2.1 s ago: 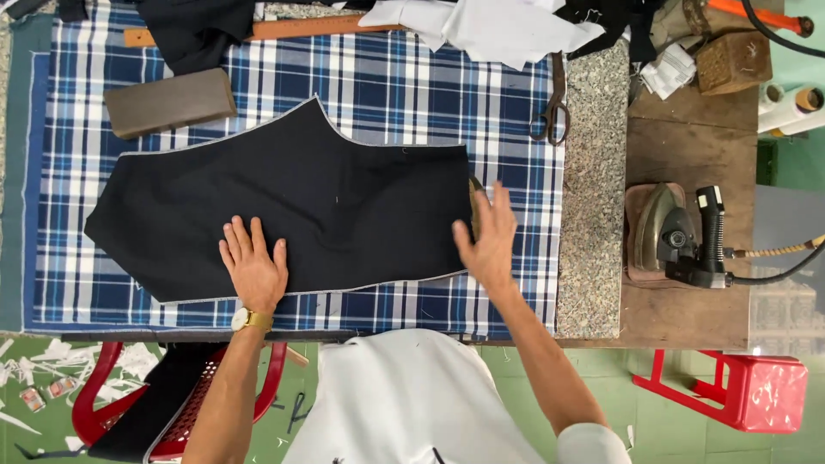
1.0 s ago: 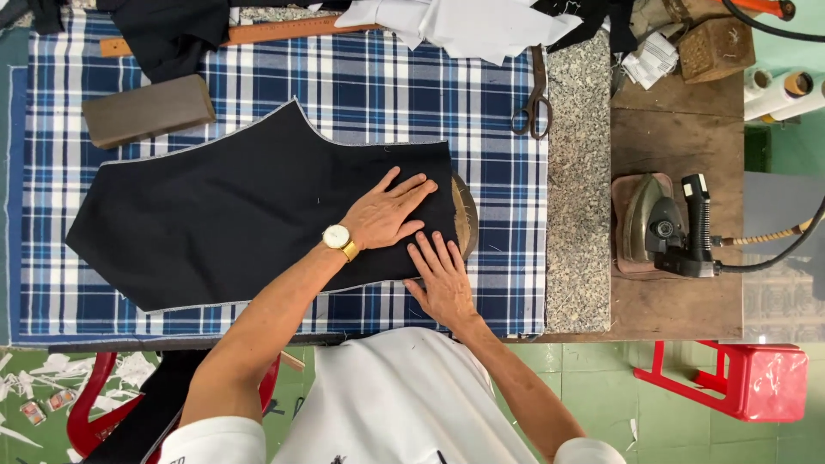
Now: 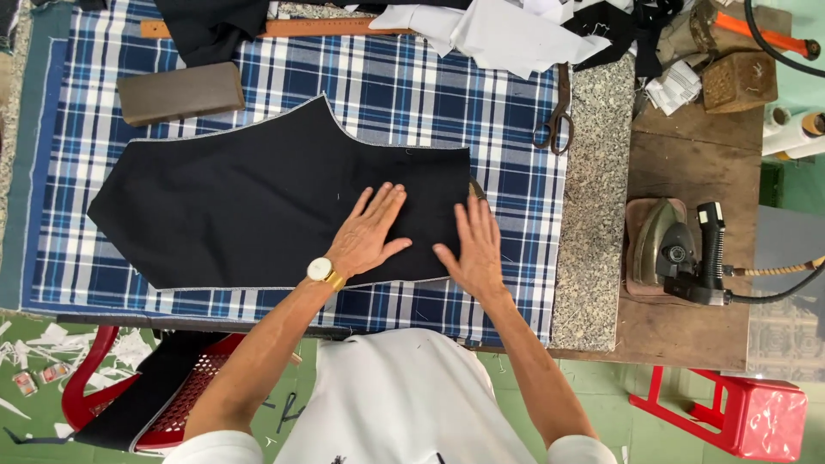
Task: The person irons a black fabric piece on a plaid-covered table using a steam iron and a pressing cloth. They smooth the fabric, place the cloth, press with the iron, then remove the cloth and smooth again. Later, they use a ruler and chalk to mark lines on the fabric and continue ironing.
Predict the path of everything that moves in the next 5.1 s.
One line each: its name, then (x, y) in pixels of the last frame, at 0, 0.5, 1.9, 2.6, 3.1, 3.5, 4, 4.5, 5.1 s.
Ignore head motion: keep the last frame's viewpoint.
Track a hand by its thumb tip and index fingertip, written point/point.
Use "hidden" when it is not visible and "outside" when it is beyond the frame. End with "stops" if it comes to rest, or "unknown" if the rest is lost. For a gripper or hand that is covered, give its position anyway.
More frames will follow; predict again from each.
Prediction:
tan padded tailor's ham: (477, 191) (477, 191) (485, 222) (499, 219) stops
left hand: (414, 243)/(404, 191) (351, 250)/(327, 208) (307, 239)/(283, 210) (443, 225)/(458, 190) (434, 229)/(438, 179) (434, 246)/(434, 181) (432, 246)/(422, 199) (458, 300)/(464, 257) (459, 298)/(464, 259)
right hand: (435, 245)/(457, 206) (508, 250)/(526, 226) (488, 228)/(504, 215) (412, 274)/(418, 240) (451, 246)/(458, 221) (426, 249)/(453, 196) (443, 239)/(463, 192) (430, 177)/(448, 156) (435, 180)/(464, 141)

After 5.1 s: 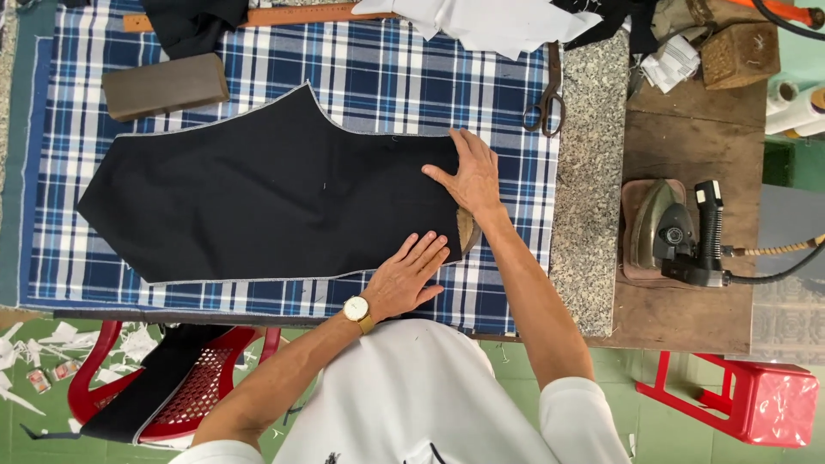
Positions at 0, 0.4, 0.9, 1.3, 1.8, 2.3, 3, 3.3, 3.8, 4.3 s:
steam iron: (674, 236) (674, 236) (674, 236) (674, 236) (674, 236) (674, 236) (676, 234) (676, 234) (676, 264) (500, 252)
left hand: (447, 288)/(451, 248) (430, 228)/(420, 175) (438, 238)/(440, 173) (439, 239)/(442, 175) (440, 240)/(442, 178) (376, 242)/(343, 197) (337, 289)/(301, 267) (332, 291)/(296, 271) (314, 285)/(279, 263) (213, 167)/(179, 142)
right hand: (420, 168)/(450, 129) (474, 211)/(486, 188) (561, 258)/(573, 243) (465, 241)/(460, 219) (449, 237)/(454, 199) (673, 230)/(703, 216) (688, 206)/(703, 207) (688, 200)/(696, 209) (676, 230)/(689, 242) (480, 258)/(486, 238)

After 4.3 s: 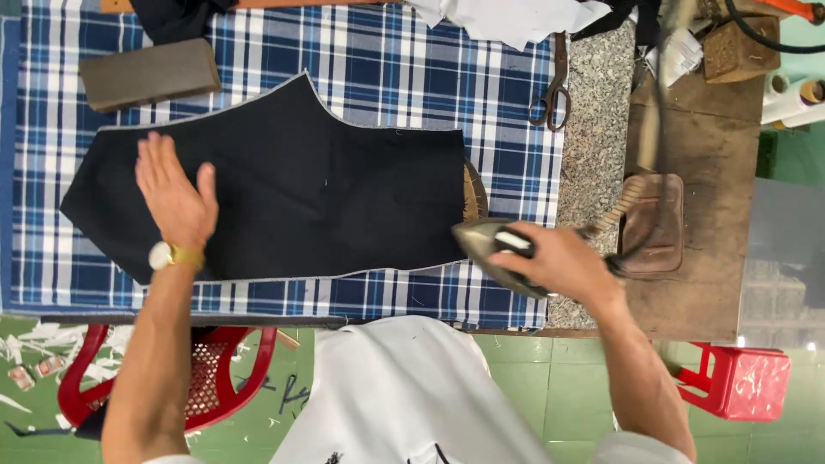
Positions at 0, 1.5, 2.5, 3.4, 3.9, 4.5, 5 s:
steam iron: (513, 255) (483, 172) (678, 234) stops
rectangular brown pressing block: (149, 75) (390, 212) (417, 196) (192, 108) (99, 97) stops
tan padded tailor's ham: (473, 196) (473, 196) (473, 196) (466, 200) (469, 203) (524, 213) (640, 120)
left hand: (207, 164)/(168, 137) (391, 242)/(414, 215) (417, 220)/(439, 192) (212, 136)/(211, 86) (215, 148)/(193, 123) (212, 201)/(181, 183) (214, 201)/(180, 182)
right hand: (492, 261)/(496, 239) (450, 153)/(463, 135) (689, 188)/(705, 222) (493, 211)/(488, 212) (475, 197)/(463, 207) (582, 212)/(566, 214) (661, 163)/(634, 174)

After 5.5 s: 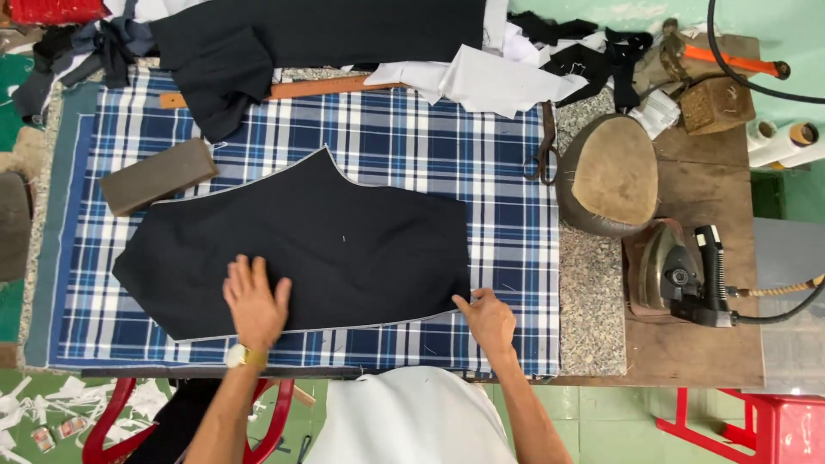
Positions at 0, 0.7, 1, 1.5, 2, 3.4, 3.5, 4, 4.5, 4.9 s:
black fabric panel with white edging: (299, 255) (294, 196) (268, 148) (301, 214) (304, 242) stops
left hand: (287, 281)/(260, 258) (158, 236)/(173, 215) (53, 252)/(66, 204) (219, 297)/(236, 275) (255, 327)/(253, 300) (350, 233)/(335, 204) (359, 225)/(343, 197) (430, 232)/(430, 205) (311, 197)/(299, 176) (310, 139)/(306, 119)
right hand: (455, 300)/(474, 301) (423, 124)/(422, 124) (447, 112)/(446, 97) (452, 243)/(461, 238) (480, 259)/(485, 254) (412, 274)/(421, 240) (413, 273)/(422, 239) (423, 267)/(430, 237) (424, 267)/(431, 238) (427, 239)/(435, 232)

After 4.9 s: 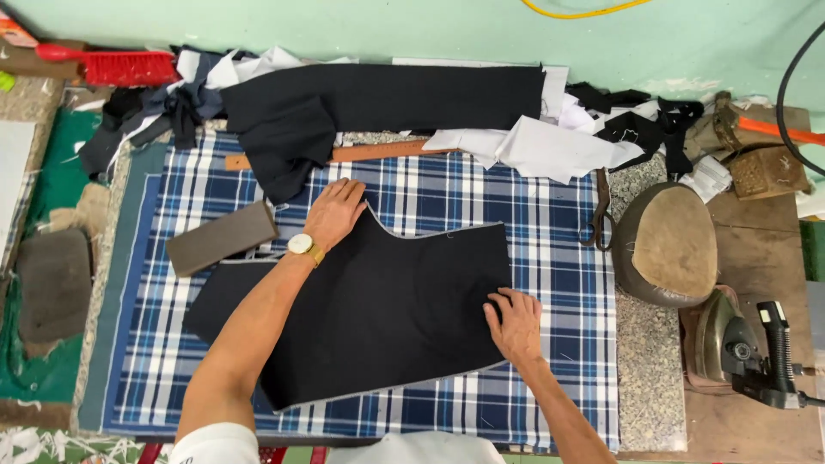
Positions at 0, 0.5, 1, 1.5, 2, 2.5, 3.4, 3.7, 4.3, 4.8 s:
wooden ruler: (342, 153) (336, 155) (346, 185) (346, 280) (213, 301) (392, 308) (377, 301) (385, 298) stops
blue tailor's chalk: hidden outside outside (411, 49) (489, 331) (470, 368) (500, 354) (505, 350) (489, 352) (495, 326)
left hand: (368, 204)/(365, 185) (368, 156)/(368, 157) (362, 193)/(361, 198) (359, 295)/(345, 276) (273, 357)/(262, 343) (401, 315)/(393, 299) (384, 306)/(393, 289) (394, 302)/(402, 288) stops
right hand: (483, 307)/(489, 298) (439, 49)/(434, 40) outside (428, 62)/(430, 56) (492, 336)/(493, 331) (468, 367)/(465, 363) (499, 356)/(498, 351) (504, 353)/(503, 349) (486, 356)/(486, 349) (492, 330)/(491, 320)

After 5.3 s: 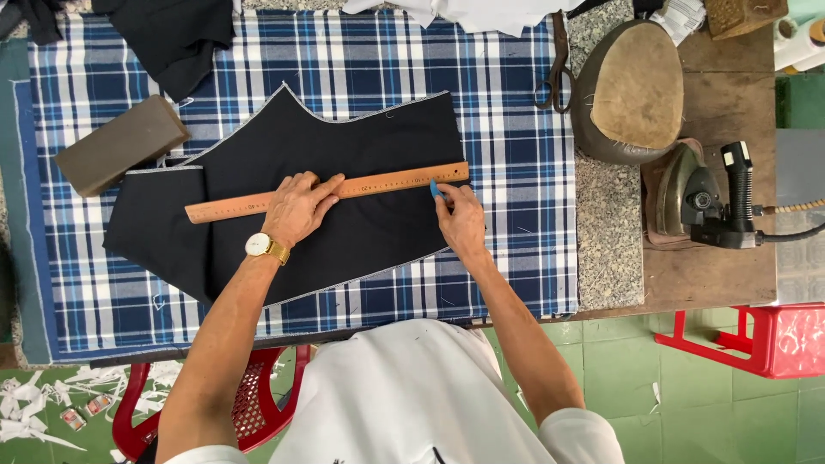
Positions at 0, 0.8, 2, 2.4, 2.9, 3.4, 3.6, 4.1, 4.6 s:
wooden ruler: (327, 192) (328, 192) (328, 191) (325, 191) (373, 198) (413, 201) (394, 185) (419, 181) (420, 181)
blue tailor's chalk: (436, 189) (435, 193) (432, 191) (430, 212) (446, 251) hidden hidden hidden hidden
left hand: (336, 197)/(342, 179) (337, 197)/(342, 178) (338, 196)/(341, 179) (335, 194)/(339, 177) (372, 210)/(368, 196) (412, 215)/(404, 205) (401, 206)/(390, 196) (427, 205)/(409, 185) (431, 204)/(410, 173)
right hand: (439, 197)/(439, 187) (437, 202)/(438, 190) (433, 200)/(434, 191) (437, 221)/(434, 211) (454, 249)/(450, 245) (471, 261)/(467, 259) stops

